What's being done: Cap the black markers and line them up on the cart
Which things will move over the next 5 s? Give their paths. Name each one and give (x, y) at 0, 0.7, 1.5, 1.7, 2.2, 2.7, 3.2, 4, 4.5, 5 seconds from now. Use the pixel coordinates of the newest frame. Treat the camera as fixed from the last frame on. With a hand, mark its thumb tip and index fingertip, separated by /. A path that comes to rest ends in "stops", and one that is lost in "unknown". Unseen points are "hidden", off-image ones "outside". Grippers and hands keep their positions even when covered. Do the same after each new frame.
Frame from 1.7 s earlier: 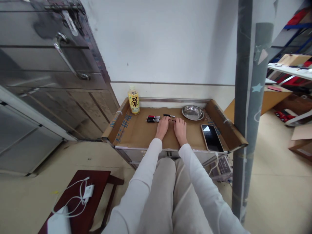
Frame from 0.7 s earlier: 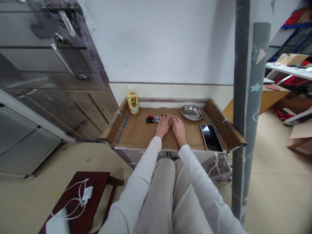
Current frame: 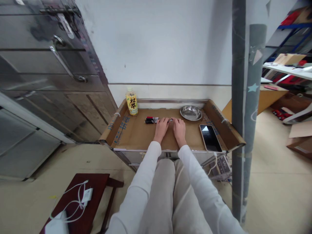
black marker: (170, 121) hidden hidden hidden (152, 125) (152, 125) (152, 125) (167, 123) (166, 119) (168, 120)
black marker: (169, 119) hidden hidden hidden (151, 122) stops
left hand: (169, 122)/(170, 120) (166, 121)/(167, 119) (154, 126)/(154, 124) (156, 127)/(155, 124) (162, 132)/(164, 130) (162, 132)/(164, 130) (150, 128)/(151, 124) (168, 121)/(167, 114) (160, 114)/(159, 112) (164, 121)/(166, 121)
right hand: (175, 122)/(172, 118) (169, 125)/(169, 114) (170, 129)/(167, 124) (169, 130)/(167, 125) (170, 133)/(168, 127) (170, 133)/(167, 127) (171, 133)/(168, 128) (168, 122)/(167, 123) (171, 123)/(169, 122) (168, 126)/(163, 123)

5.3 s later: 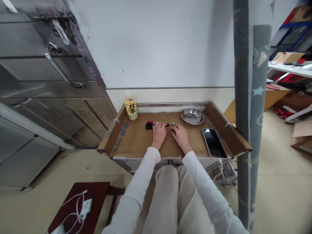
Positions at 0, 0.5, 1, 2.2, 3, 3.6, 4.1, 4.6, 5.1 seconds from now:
black marker: (151, 128) (151, 128) (151, 128) (163, 134) (165, 127) (168, 129) stops
left hand: (164, 128)/(167, 125) (167, 128)/(167, 128) (164, 126)/(164, 123) (164, 135)/(166, 132) (159, 122)/(158, 120) (165, 131)/(166, 128) (165, 129)/(167, 127) (166, 131)/(169, 129) (165, 129)/(166, 129)
right hand: (172, 131)/(171, 130) (172, 128)/(168, 128) (172, 125)/(170, 122) (167, 127)/(164, 128) (171, 129)/(170, 126) (174, 126)/(175, 126) (169, 129)/(168, 128) (172, 133)/(172, 131) (174, 130)/(172, 130)

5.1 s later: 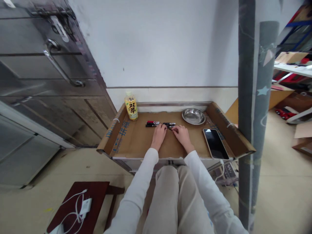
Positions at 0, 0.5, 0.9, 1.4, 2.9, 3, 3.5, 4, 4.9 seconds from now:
black marker: (152, 126) (152, 126) (152, 126) (152, 126) (169, 131) (169, 130) (168, 127) (170, 129) (167, 127)
left hand: (166, 129)/(167, 129) (165, 129)/(165, 126) (165, 128)/(165, 126) (165, 129)/(165, 126) (171, 131)/(172, 128) (171, 131)/(172, 128) (169, 128)/(166, 122) (166, 126)/(165, 119) (162, 125)/(161, 123)

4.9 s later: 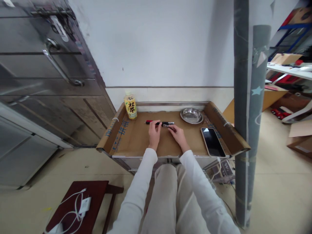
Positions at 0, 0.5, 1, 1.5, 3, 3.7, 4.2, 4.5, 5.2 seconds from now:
black marker: (151, 124) (151, 124) (151, 124) (151, 124) (152, 124) (167, 129) (167, 125) (168, 126) (165, 125)
left hand: (160, 124)/(159, 122) (168, 130)/(167, 130) (165, 129)/(165, 128) (164, 129)/(166, 128) (156, 127)/(156, 124) (170, 129)/(169, 128) (165, 125)/(162, 120) (166, 126)/(165, 120) (161, 124)/(159, 121)

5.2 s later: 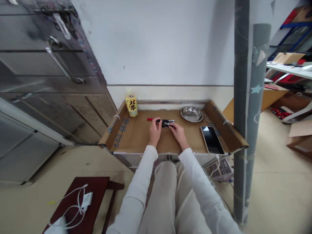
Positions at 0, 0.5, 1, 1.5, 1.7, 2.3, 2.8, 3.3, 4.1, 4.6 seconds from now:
black marker: (166, 123) (166, 123) (166, 124) (166, 126) (168, 129) stops
left hand: (161, 122)/(159, 119) (160, 121)/(158, 119) (160, 122)/(159, 119) (163, 124)/(160, 123) (169, 131)/(166, 130) (165, 129)/(164, 127) (168, 132)/(168, 131) (165, 130)/(165, 128) stops

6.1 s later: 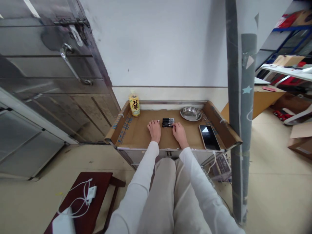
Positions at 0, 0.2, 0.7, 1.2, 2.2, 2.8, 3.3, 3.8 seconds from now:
red marker: (155, 121) (168, 122) (167, 123) (169, 123) (167, 124) (170, 125) (169, 129) (168, 127)
left hand: (158, 122)/(158, 122) (167, 124)/(167, 122) (166, 122)/(164, 118) (165, 123)/(166, 117) (162, 123)/(163, 119) (165, 126)/(167, 124) (165, 131)/(169, 129) (165, 129)/(167, 128)

